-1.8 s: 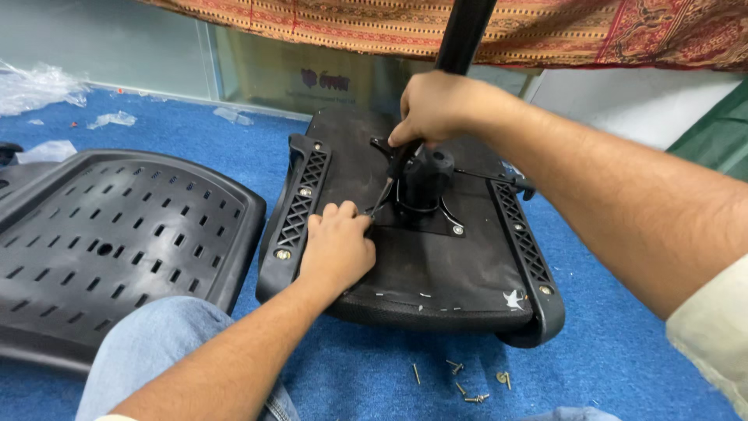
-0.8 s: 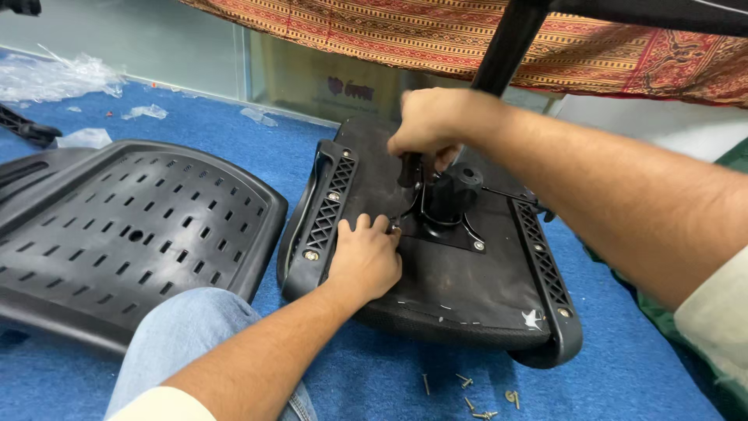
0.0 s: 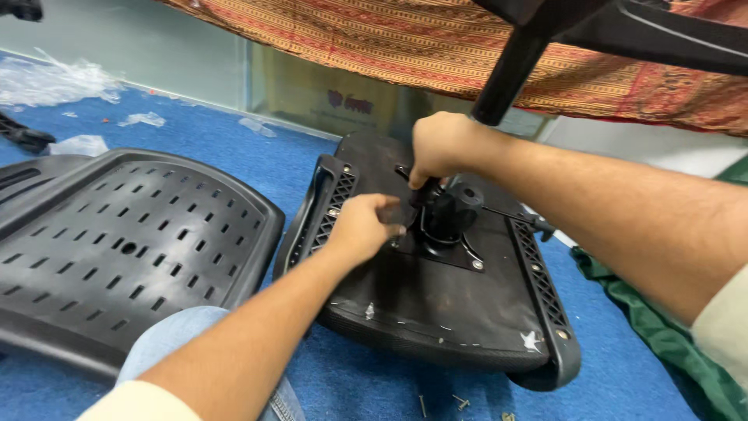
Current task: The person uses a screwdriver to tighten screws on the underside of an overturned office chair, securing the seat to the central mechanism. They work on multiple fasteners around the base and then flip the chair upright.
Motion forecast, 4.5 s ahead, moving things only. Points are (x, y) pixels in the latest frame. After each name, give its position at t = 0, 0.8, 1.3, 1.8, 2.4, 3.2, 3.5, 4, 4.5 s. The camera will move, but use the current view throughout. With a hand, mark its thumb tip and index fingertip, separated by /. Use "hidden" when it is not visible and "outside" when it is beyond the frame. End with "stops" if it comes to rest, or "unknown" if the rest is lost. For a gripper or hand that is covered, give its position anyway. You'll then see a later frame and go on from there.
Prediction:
black-handled screwdriver: (421, 195) (412, 189) (405, 180) (416, 176) (431, 166) (431, 175) (427, 181) (432, 184) (437, 187)
left hand: (406, 229)/(397, 204) (422, 211)/(421, 199) (420, 194)/(420, 191) (434, 175)/(427, 191) (443, 192)/(423, 191) (441, 199)/(421, 199) (447, 196)/(438, 200) (446, 204)/(437, 200) (382, 255)/(394, 248)
right hand: (420, 189)/(441, 174) (410, 178)/(426, 168) (421, 172)/(403, 154) (405, 167)/(441, 159) (441, 109)/(424, 129) (441, 116)/(417, 122) (456, 118)/(444, 133) (453, 121)/(444, 138) (466, 125)/(457, 139)

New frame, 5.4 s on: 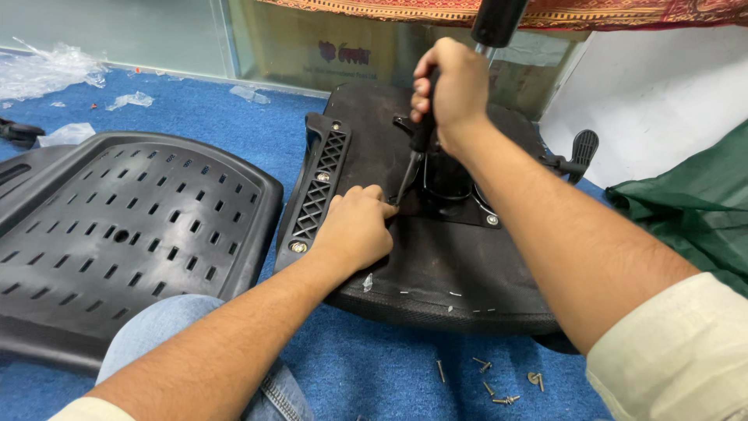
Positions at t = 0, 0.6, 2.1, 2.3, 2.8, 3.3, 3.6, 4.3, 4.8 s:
black-handled screwdriver: (421, 138) (390, 117) (402, 114) (413, 119) (414, 124) (405, 125) (397, 139) (421, 132) (407, 135)
left hand: (377, 225)/(392, 213) (420, 132)/(410, 142) (427, 137)/(417, 139) (430, 148)/(405, 150) (442, 140)/(441, 141) (421, 151)/(399, 154) (381, 166)/(389, 161) (379, 226)/(397, 209) (381, 227)/(397, 212)
right hand: (434, 54)/(425, 73) (364, 48)/(359, 81) (406, 49)/(397, 77) (414, 50)/(392, 67) (445, 44)/(428, 67) (406, 35)/(393, 92) (399, 37)/(386, 94) (436, 28)/(426, 72) (381, 55)/(391, 56)

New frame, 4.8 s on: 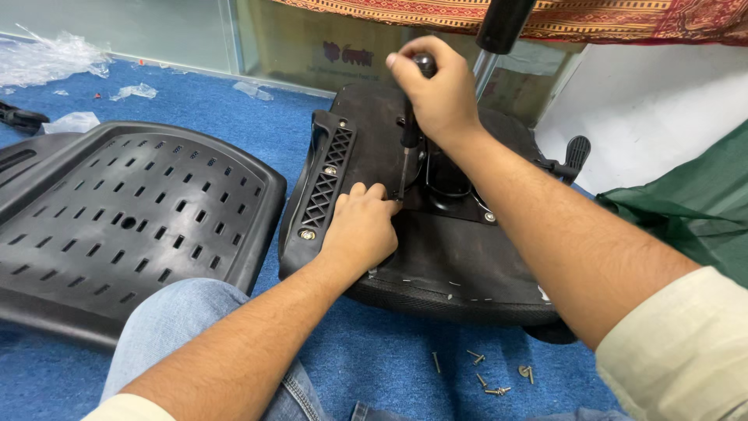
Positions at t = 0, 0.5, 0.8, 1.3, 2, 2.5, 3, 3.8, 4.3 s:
black-handled screwdriver: (410, 133) (416, 137) (415, 134) (410, 138) (414, 145) (417, 144) (423, 142) (415, 145) (411, 145)
left hand: (382, 222)/(397, 208) (383, 223)/(395, 210) (384, 219)/(395, 208) (392, 219)/(400, 212) (389, 224)/(398, 213) (390, 221)/(397, 211) (395, 223)/(399, 212) (392, 225)/(391, 203) (398, 231)/(400, 201)
right hand: (389, 57)/(398, 58) (435, 131)/(414, 102) (419, 124)/(444, 105) (409, 124)/(408, 104) (417, 126)/(437, 109) (429, 131)/(430, 113) (412, 123)/(453, 122) (418, 135)/(449, 130) (416, 139)/(409, 113)

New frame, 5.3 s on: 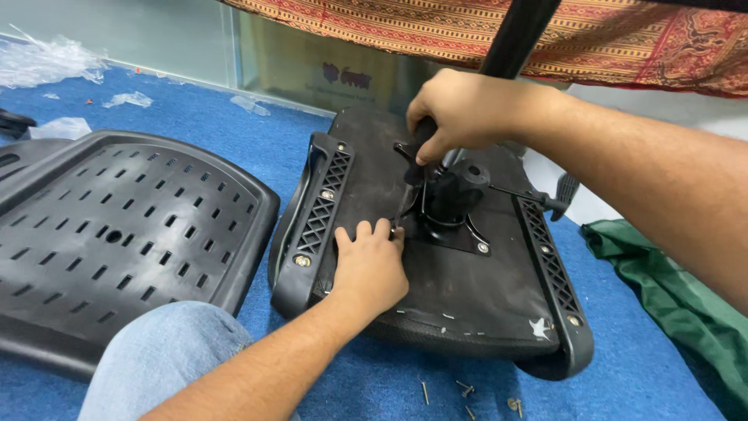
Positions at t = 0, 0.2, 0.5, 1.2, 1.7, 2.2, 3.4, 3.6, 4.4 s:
right hand: (428, 163)/(423, 135) (422, 163)/(437, 142) (438, 168)/(426, 146) (422, 166)/(455, 151) (447, 159)/(436, 130) (419, 164)/(449, 154) (457, 171)/(442, 147) (452, 172)/(447, 147) (455, 163)/(429, 137)

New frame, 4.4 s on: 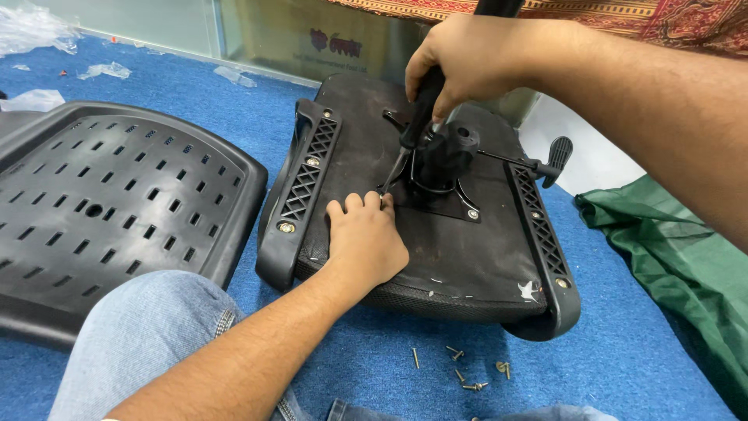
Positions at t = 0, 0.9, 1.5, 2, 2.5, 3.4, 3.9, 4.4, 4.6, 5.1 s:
black-handled screwdriver: (410, 137) (406, 133) (412, 139) (406, 143) (507, 185) (556, 191) (553, 190) (537, 172) (539, 176) (528, 162)
left hand: (386, 232)/(383, 195) (387, 232)/(383, 195) (387, 229)/(385, 194) (386, 229)/(381, 195) (385, 237)/(387, 195) (473, 247)/(471, 215) stops
right hand: (443, 123)/(416, 96) (431, 125)/(412, 106) (433, 142)/(425, 103) (421, 134)/(424, 118) (536, 196)/(540, 185) (583, 206)/(574, 177) (581, 204)/(563, 178) (555, 167)/(554, 157) (560, 175)/(556, 164) (556, 154)/(550, 132)

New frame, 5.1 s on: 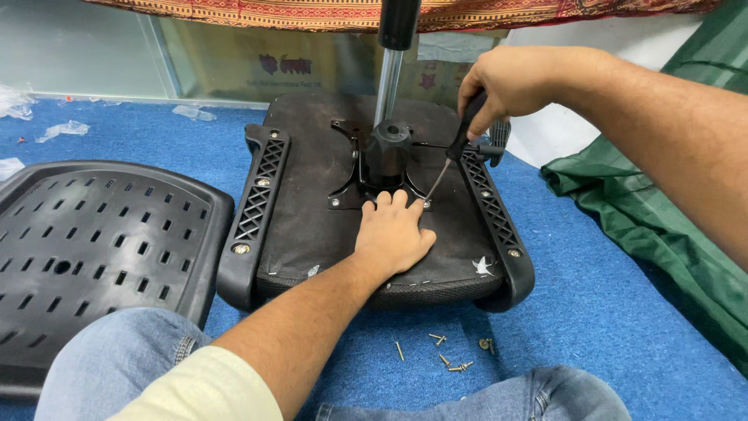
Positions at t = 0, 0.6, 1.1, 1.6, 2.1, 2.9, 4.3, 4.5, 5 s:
black-handled screwdriver: (456, 149) (458, 151) (451, 153) (454, 147) (450, 152) (452, 148) (522, 165) (534, 195) (493, 202)
left hand: (427, 233)/(418, 205) (425, 234)/(420, 208) (424, 233)/(416, 208) (425, 234)/(418, 207) (423, 237)/(418, 207) (425, 235)/(419, 212) (419, 231)/(411, 215) (424, 222)/(416, 210) (428, 199)/(422, 199)
right hand: (477, 137)/(471, 116) (480, 137)/(476, 117) (459, 130)/(481, 118) (457, 123)/(486, 114) (463, 137)/(464, 116) (454, 120)/(483, 115) (559, 145)/(556, 173) (553, 219)/(532, 231) (504, 214)/(498, 223)

